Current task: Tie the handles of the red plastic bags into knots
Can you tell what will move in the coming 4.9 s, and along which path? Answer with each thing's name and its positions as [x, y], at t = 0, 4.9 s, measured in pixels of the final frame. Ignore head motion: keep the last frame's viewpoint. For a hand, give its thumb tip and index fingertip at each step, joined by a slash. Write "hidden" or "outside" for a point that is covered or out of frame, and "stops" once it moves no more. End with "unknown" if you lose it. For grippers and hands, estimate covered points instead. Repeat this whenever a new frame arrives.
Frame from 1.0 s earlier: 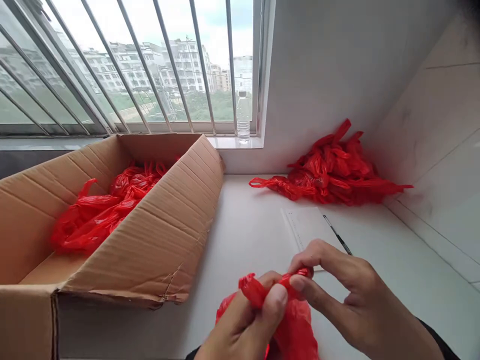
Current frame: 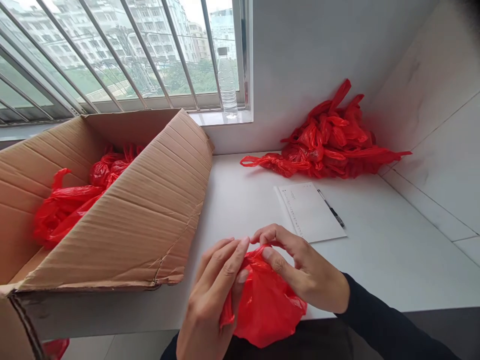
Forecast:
red plastic bag: [266, 300] outside
right hand: [265, 252]/[262, 256] [290, 260]/[281, 247]

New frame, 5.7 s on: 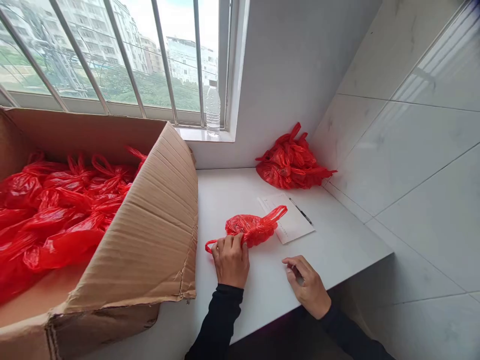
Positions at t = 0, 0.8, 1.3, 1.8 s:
red plastic bag: [250, 229] [255, 241] [268, 248] [273, 253]
left hand: [243, 243]/[244, 235] [252, 251]/[254, 241] [252, 252]/[251, 255] [248, 256]/[247, 265]
right hand: [291, 269]/[284, 264] [270, 243]/[267, 240] [286, 242]/[286, 244] [289, 245]/[291, 248]

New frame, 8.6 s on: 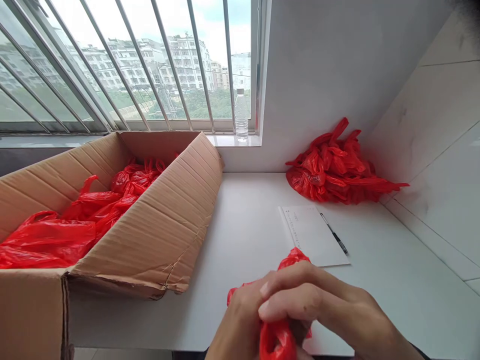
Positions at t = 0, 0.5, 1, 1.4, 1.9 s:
red plastic bag: [272, 314] [257, 314] [262, 307] [264, 307] [261, 291]

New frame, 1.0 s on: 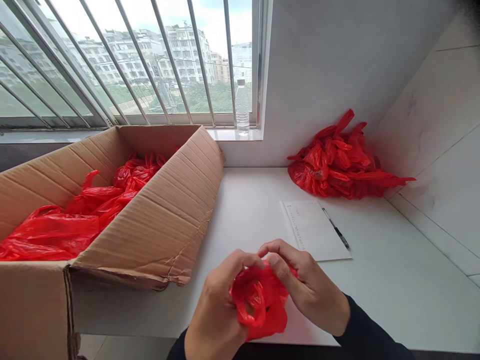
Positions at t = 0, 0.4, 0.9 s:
red plastic bag: [262, 300] [265, 299] [262, 284]
left hand: [264, 288]/[267, 277] [249, 274]/[260, 254] [216, 299]/[225, 271]
right hand: [269, 258]/[257, 260] [264, 258]/[260, 269] [301, 245]/[302, 251]

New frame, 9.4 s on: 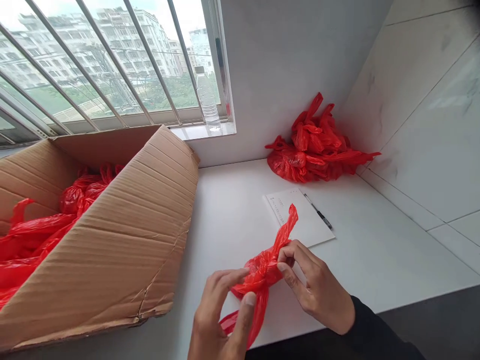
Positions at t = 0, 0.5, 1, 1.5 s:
red plastic bag: [262, 271] [260, 277] [256, 279] [260, 281]
right hand: [284, 265]/[282, 270] [291, 260]/[289, 258] [291, 260]/[289, 259] [299, 261]/[296, 261]

